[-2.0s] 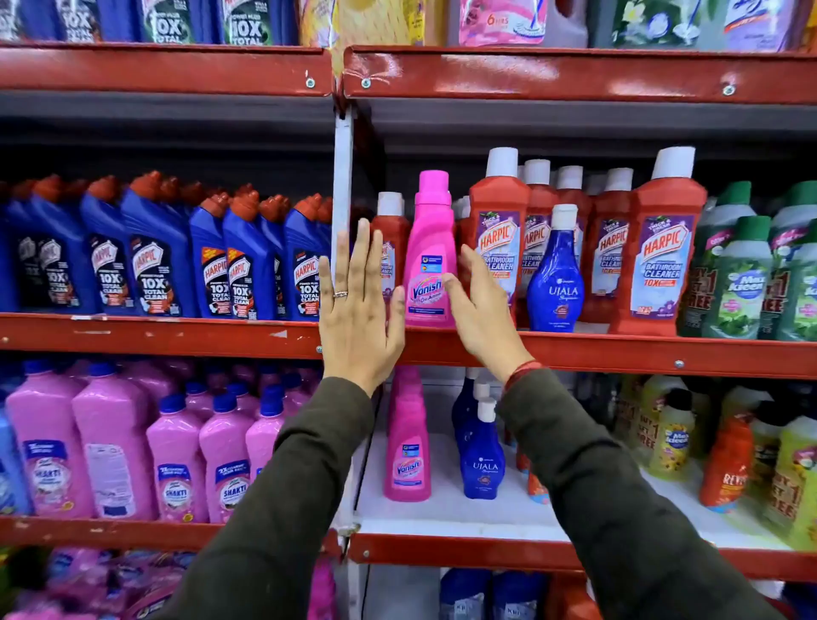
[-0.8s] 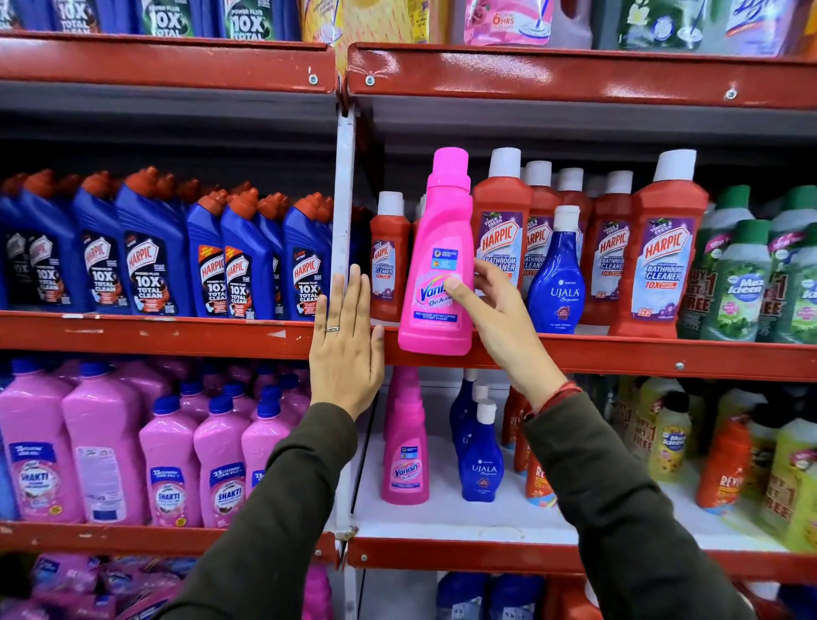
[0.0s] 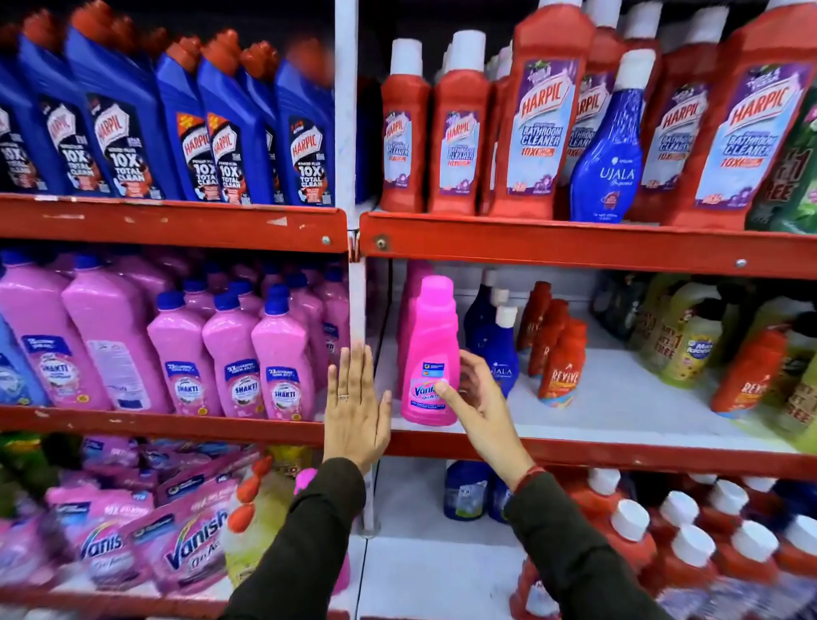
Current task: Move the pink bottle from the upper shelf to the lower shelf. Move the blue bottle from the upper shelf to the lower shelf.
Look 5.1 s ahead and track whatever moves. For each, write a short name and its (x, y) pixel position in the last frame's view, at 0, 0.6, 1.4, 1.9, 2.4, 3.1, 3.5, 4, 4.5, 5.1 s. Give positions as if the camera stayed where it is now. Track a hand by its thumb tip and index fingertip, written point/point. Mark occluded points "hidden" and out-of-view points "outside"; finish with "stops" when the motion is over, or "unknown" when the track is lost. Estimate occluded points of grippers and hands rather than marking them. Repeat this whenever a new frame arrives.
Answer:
pink Vanish bottle: (431, 354) (419, 367) stops
blue Ujala bottle: (611, 147) (611, 147) (611, 147) (611, 147) (611, 152) (638, 140) (585, 259) (518, 372) (502, 381) (505, 379)
left hand: (381, 389)/(360, 343) (380, 395)/(359, 356) (420, 360)/(397, 315) (512, 220)/(494, 160) (515, 209)/(501, 150) (516, 211)/(501, 152) (493, 260)/(486, 201) (454, 375)/(439, 326) (447, 406)/(434, 363) (456, 411)/(447, 367)
right hand: (439, 385)/(449, 356) (424, 391)/(434, 366) (488, 366)/(503, 326) (631, 214)/(682, 162) (627, 173)/(628, 141) (654, 154)/(653, 127) (599, 278)/(600, 239) (529, 387)/(534, 354) (509, 395)/(516, 365) (513, 394)/(528, 361)

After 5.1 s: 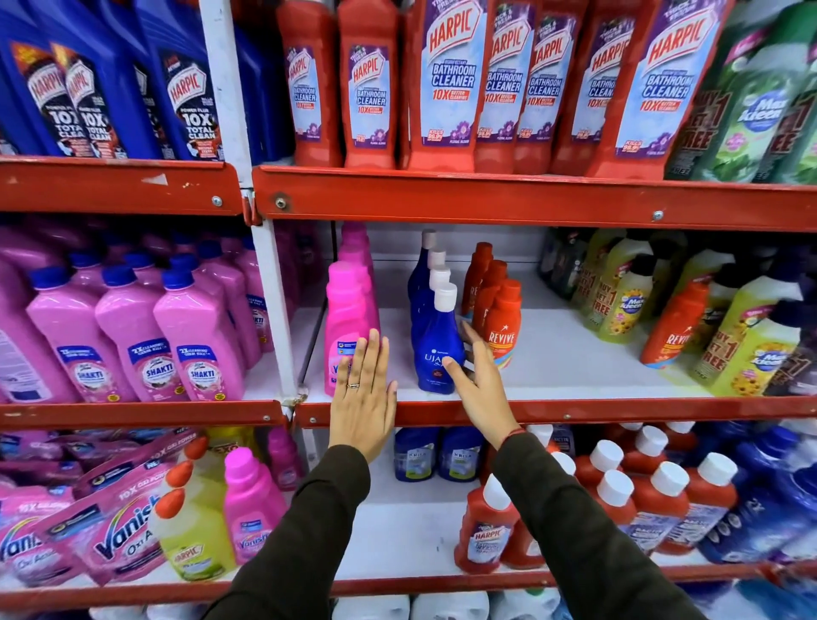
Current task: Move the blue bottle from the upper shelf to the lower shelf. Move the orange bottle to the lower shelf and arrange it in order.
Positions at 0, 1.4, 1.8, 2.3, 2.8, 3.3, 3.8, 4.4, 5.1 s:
orange Revive bottle: (674, 325) (671, 327) (593, 318) (517, 347) stops
left hand: (387, 379)/(374, 335) (460, 375)/(448, 331) (461, 374)/(449, 330) (461, 374)/(447, 329) (466, 378)/(450, 333) (520, 361)/(481, 341) (505, 345)/(504, 350) (458, 363)/(448, 339) (408, 346)/(424, 340)
right hand: (445, 358)/(461, 325) (669, 315)/(691, 306) (596, 298)/(619, 287) (511, 329)/(536, 313) (505, 335)/(535, 317) (544, 353)/(521, 350) (538, 355)/(514, 358) (517, 365)/(498, 348) (480, 346)/(459, 346)

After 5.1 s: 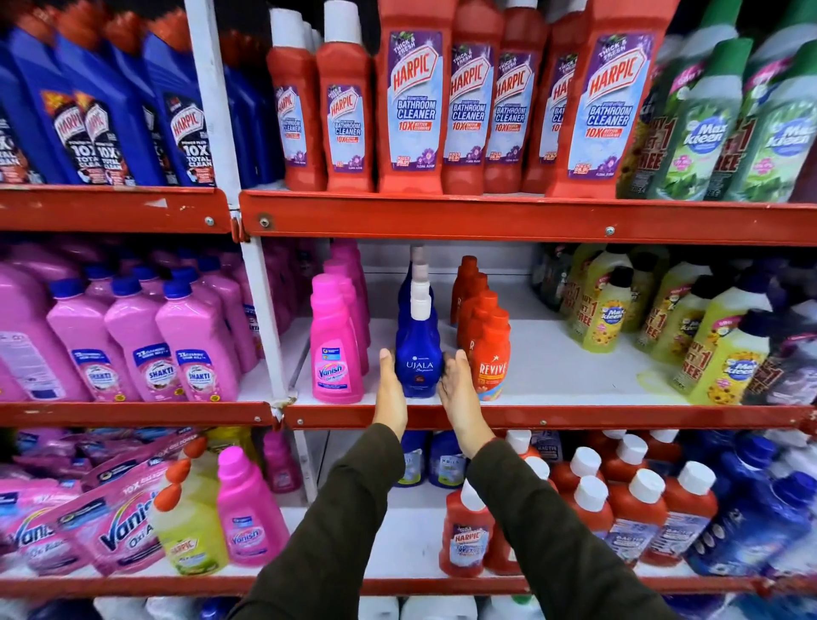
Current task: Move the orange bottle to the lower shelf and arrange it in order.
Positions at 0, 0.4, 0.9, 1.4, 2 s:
left hand: (388, 352)/(406, 347) (391, 353)/(408, 354) (360, 367)/(373, 349) (302, 349)/(334, 355) (311, 353)/(341, 360)
right hand: (455, 353)/(435, 352) (454, 357)/(434, 355) (447, 375)/(431, 363) (369, 358)/(351, 358) (371, 360)/(350, 366)

